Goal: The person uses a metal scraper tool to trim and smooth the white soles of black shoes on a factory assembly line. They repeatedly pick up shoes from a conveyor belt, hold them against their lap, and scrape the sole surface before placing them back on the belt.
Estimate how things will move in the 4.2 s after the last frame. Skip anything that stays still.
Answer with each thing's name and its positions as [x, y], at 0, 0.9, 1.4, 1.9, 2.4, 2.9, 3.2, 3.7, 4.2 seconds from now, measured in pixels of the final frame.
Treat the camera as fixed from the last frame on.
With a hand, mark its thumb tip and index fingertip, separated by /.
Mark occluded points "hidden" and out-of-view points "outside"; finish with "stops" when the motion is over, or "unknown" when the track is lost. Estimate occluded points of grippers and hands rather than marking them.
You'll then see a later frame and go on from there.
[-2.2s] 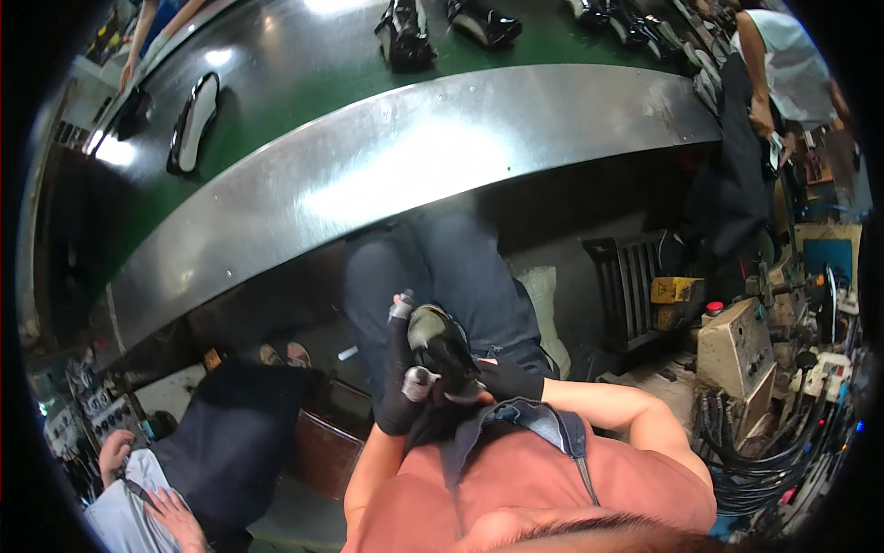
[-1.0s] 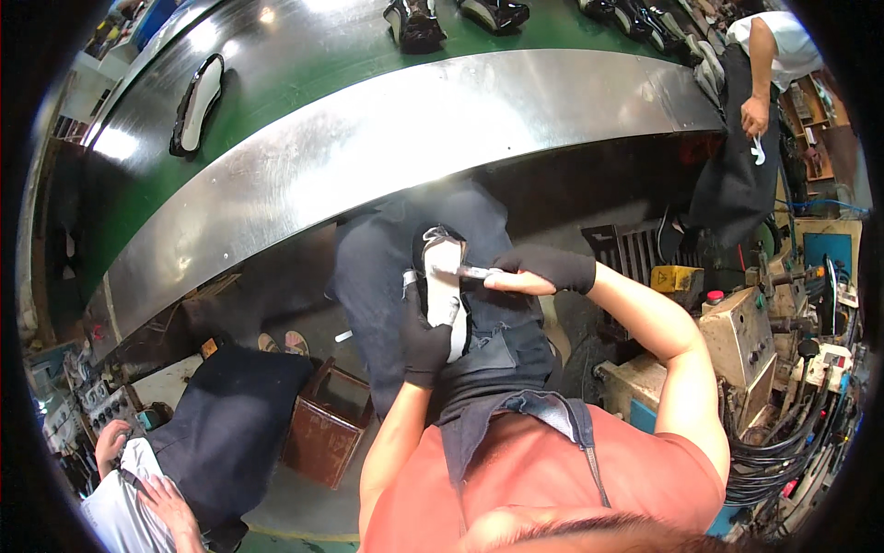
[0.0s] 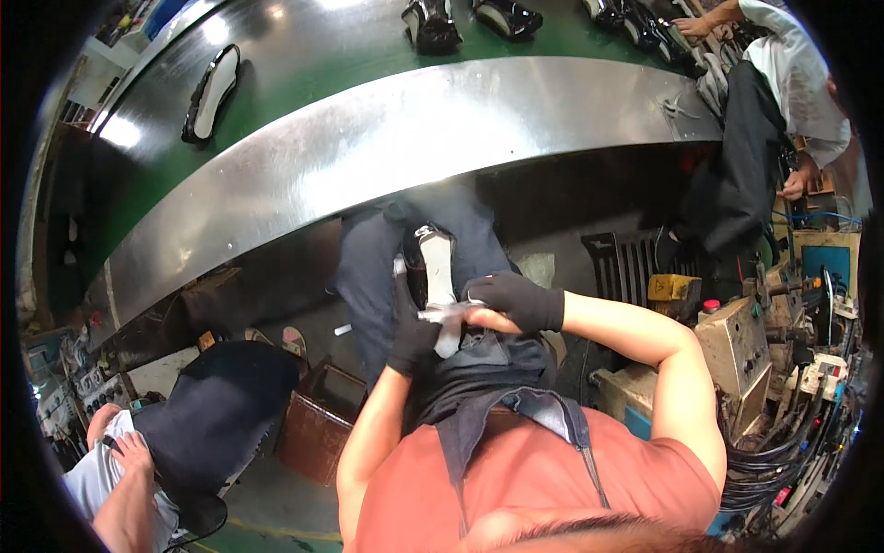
black glossy shoe with white sole: [435, 283] [438, 290] [395, 320] [456, 271] [443, 269] [433, 279] [448, 276] [444, 277] [440, 272]
metal pincer-like scraper tool: [456, 311] [459, 359] [508, 326] [479, 316] [486, 311] [476, 319] [483, 306] [476, 311] [471, 296]
left hand: [444, 304]/[406, 268] [466, 355]/[441, 316] [379, 308]/[343, 267] [460, 327]/[430, 295] [428, 301]/[404, 274] [392, 278]/[426, 270] [412, 278]/[445, 287] [413, 281]/[429, 272] [411, 281]/[424, 269]
right hand: [464, 318]/[476, 310] [467, 376]/[482, 353] [523, 341]/[530, 340] [494, 327]/[509, 326] [488, 313]/[516, 329] [488, 327]/[499, 326] [484, 299]/[484, 328] [481, 313]/[492, 336] [482, 306]/[496, 322]

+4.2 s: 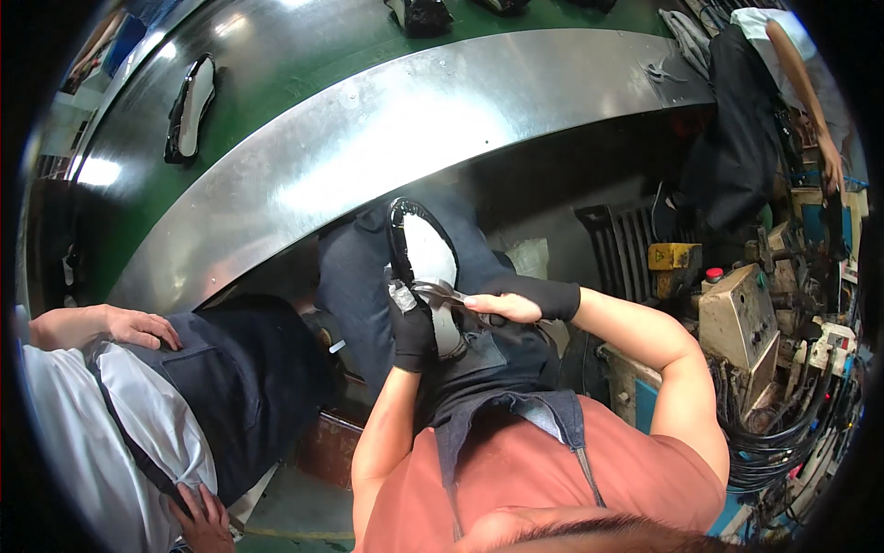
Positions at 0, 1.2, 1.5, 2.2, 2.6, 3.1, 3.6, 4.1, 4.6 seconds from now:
black glossy shoe with white sole: [425, 271] [423, 263] [414, 267] [409, 270] [401, 267] [412, 272] [423, 266] outside [407, 3]
metal pincer-like scraper tool: [457, 297] [466, 296] [426, 339] [434, 286] [432, 289] [422, 310] [499, 282] [487, 277] [499, 280]
left hand: [395, 285]/[410, 268] [418, 275]/[388, 255] [390, 279]/[398, 254] [367, 267]/[405, 261] [393, 269]/[378, 250] [432, 311]/[392, 256] [446, 288]/[381, 240] [415, 131]/[415, 112] [277, 160]/[273, 150]
right hand: [470, 307]/[487, 321] [489, 309]/[509, 297] [444, 354]/[465, 333] [443, 297]/[473, 316] [457, 314]/[478, 294] [440, 337]/[457, 309] [504, 284]/[488, 311] [498, 279]/[473, 295] [511, 278]/[485, 297]

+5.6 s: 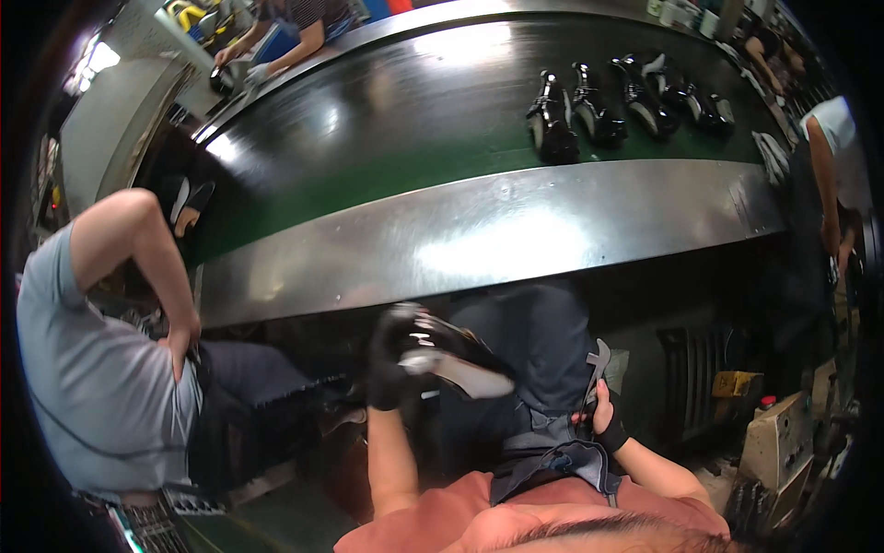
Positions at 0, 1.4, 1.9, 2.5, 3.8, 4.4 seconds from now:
black glossy shoe with white sole: [453, 357] [539, 379] [539, 375] [522, 400] [528, 378] [535, 367]
metal pincer-like scraper tool: [594, 380] [531, 383] [534, 398] hidden [558, 363] [579, 379]
left hand: [425, 354]/[408, 316] [488, 337]/[524, 339] [497, 363]/[532, 354] [465, 417]/[534, 406] [513, 395]/[506, 379] [534, 356]/[508, 336]
right hand: [601, 382]/[576, 402] [537, 397]/[527, 410] [528, 419]/[532, 409] [553, 484]/[562, 467] [566, 375]/[565, 389] [575, 375]/[601, 387]

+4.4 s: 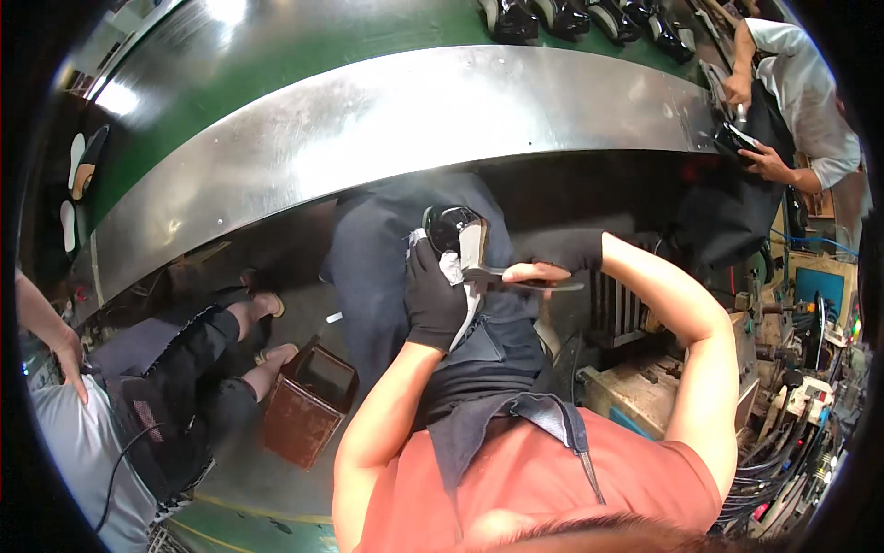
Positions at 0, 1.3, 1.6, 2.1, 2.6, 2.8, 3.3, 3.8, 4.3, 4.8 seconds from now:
black glossy shoe with white sole: [456, 270] [452, 274] [451, 273] [448, 278] [450, 274] [441, 304] [438, 266] [441, 266] [430, 266] [434, 262]
metal pincer-like scraper tool: [508, 282] [469, 325] [472, 327] [466, 346] [463, 350] [484, 358] [482, 319] [479, 315] [480, 308] [468, 292]
left hand: [451, 257]/[417, 235] [471, 338]/[438, 303] [474, 340]/[429, 301] [470, 346]/[427, 300] [454, 344]/[409, 300] [411, 374]/[386, 320] [436, 316]/[409, 284] [434, 308]/[409, 277] [392, 275]/[439, 265] [420, 278]/[411, 256]
right hand: [504, 278]/[534, 291] [489, 343]/[510, 332] [492, 345]/[511, 332] [483, 359]/[501, 347] [479, 359]/[495, 348] [505, 369]/[517, 360] [506, 334]/[496, 330] [501, 319]/[524, 314] [502, 318]/[514, 311] [491, 302]/[504, 294]

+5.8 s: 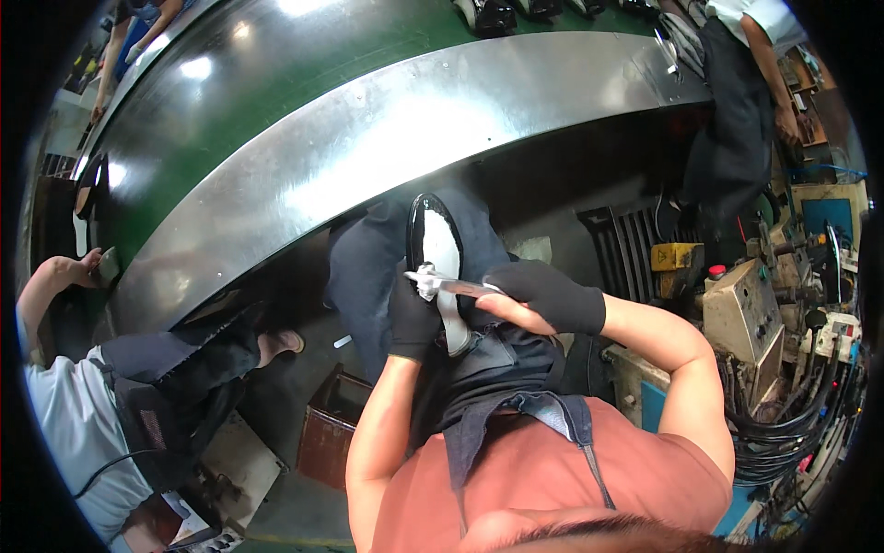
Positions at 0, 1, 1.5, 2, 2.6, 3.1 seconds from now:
black glossy shoe with white sole: [438, 270] [406, 12] outside stops
metal pincer-like scraper tool: [459, 286] [490, 293] [489, 295] [503, 294] [508, 286] [419, 156]
left hand: [438, 281]/[424, 268] [426, 169]/[431, 159] [387, 288]/[402, 301] [397, 284]/[415, 296] [400, 285]/[418, 286] [399, 278]/[417, 280]
right hand: [484, 308]/[495, 305] [497, 300]/[495, 324] [496, 296]/[496, 323] [513, 291]/[503, 327] [518, 286]/[508, 324] [431, 156]/[427, 188]

